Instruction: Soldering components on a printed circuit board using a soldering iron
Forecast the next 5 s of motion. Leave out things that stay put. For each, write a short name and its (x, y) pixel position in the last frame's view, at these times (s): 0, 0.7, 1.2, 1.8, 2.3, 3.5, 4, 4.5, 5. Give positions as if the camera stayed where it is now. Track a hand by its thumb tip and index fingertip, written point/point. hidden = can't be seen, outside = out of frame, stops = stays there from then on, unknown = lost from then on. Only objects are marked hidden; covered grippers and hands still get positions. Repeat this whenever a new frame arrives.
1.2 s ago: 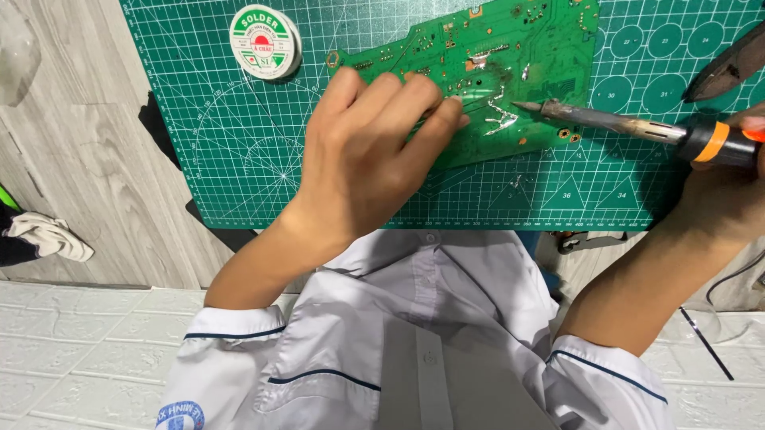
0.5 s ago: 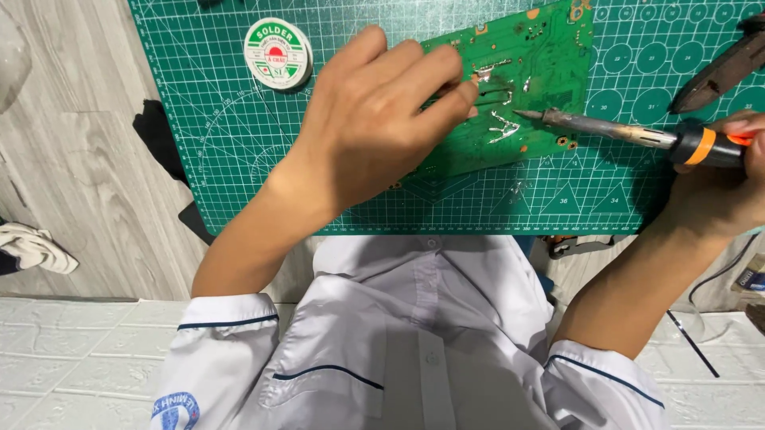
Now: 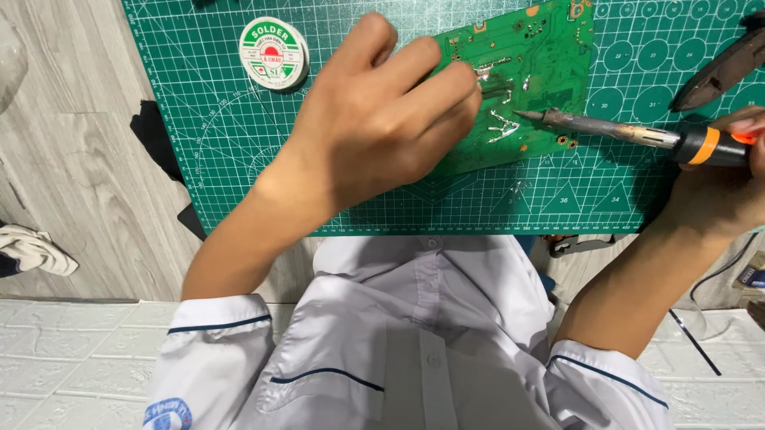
left hand: (474, 67)/(432, 110) (469, 9)/(440, 68) (525, 47)/(474, 74) (501, 51)/(457, 85) (465, 91)/(447, 110) (497, 77)/(454, 108) (451, 112)/(444, 126) (457, 73)/(437, 98) (444, 80)/(430, 108)
right hand: (764, 144)/(737, 136) (760, 143)/(729, 143) (759, 146)/(728, 143) (758, 145)/(728, 144) (762, 145)/(729, 141) (752, 143)/(726, 140) (764, 154)/(726, 125) (746, 150)/(721, 136) (748, 148)/(728, 130)

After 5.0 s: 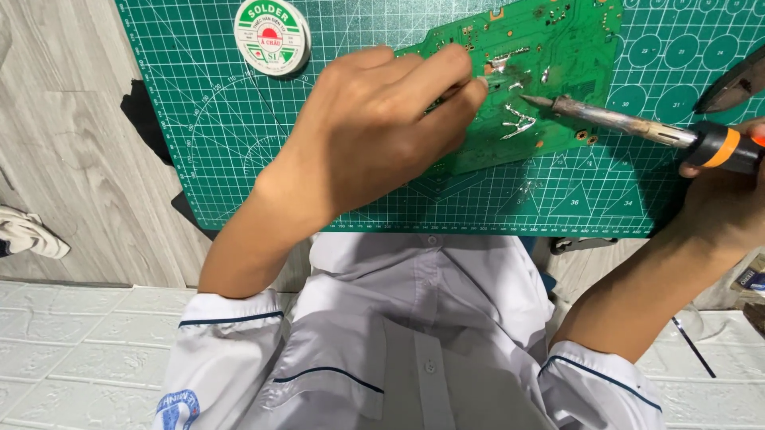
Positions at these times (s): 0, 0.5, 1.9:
left hand: (463, 75)/(445, 106) (447, 81)/(442, 107) (457, 71)/(457, 96)

